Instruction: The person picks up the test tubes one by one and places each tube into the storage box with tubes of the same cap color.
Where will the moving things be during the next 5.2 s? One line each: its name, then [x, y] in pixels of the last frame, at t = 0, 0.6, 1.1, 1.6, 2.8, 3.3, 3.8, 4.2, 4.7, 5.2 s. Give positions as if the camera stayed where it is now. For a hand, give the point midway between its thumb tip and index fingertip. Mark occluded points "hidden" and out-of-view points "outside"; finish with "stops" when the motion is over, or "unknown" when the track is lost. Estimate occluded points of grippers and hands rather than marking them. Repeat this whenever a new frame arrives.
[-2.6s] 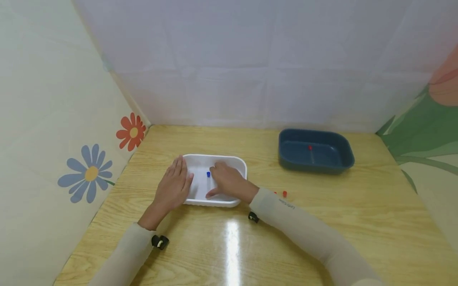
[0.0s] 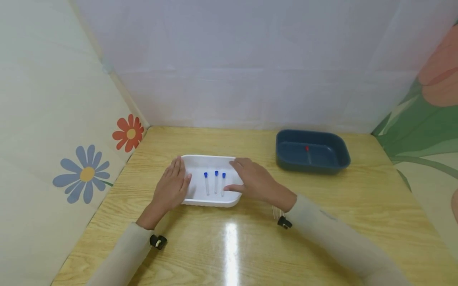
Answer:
right hand: [220, 176] [231, 170] [242, 167] [254, 164] [271, 160] [284, 158] [294, 155] [300, 154] [310, 153] [319, 150]

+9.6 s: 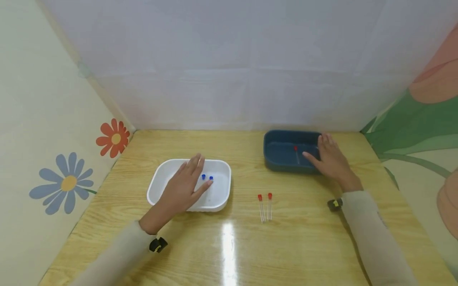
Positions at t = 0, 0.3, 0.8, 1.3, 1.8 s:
left hand: [199, 170] [209, 175] [223, 182] [236, 189] [249, 200]

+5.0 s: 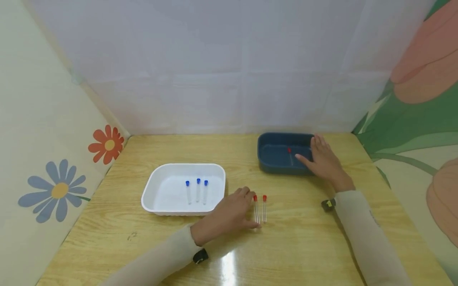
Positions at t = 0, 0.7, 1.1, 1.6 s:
red-capped test tube: [256, 209] [259, 203] [259, 196] [264, 191]
left hand: [249, 210] [251, 203] [252, 195] [256, 190]

